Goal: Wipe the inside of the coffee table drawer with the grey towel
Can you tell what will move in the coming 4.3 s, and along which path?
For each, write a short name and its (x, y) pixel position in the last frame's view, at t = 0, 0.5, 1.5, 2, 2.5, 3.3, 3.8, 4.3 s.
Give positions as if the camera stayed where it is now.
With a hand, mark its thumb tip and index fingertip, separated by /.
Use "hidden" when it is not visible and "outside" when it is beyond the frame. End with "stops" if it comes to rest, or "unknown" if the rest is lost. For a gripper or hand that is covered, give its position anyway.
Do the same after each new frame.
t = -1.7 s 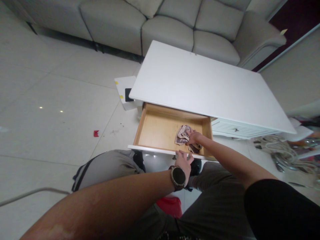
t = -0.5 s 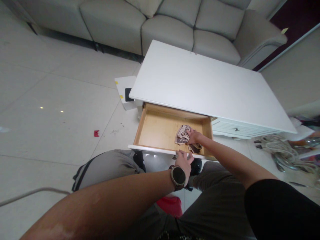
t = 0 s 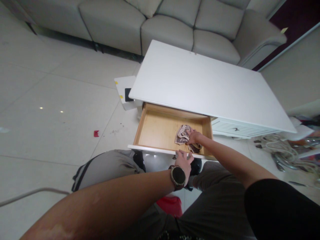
grey patterned towel: (185, 136) (186, 135) (188, 132) (206, 142) (210, 153) (142, 151) (196, 157) (192, 138)
wooden drawer with white front: (173, 131) (173, 131) (174, 131) (174, 131) (173, 133) (176, 133) (174, 131) (179, 124)
left hand: (189, 166)/(192, 165) (188, 166)/(195, 163) (188, 166)/(195, 161) (182, 159)/(181, 156) (186, 168)/(188, 169) (188, 182)/(191, 182) (187, 191)/(186, 194) (146, 128)/(146, 121)

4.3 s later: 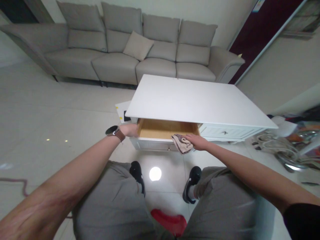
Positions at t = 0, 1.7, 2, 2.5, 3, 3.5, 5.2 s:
grey patterned towel: (182, 143) (173, 142) stops
right hand: (192, 144)/(180, 137) (183, 143)/(172, 135) stops

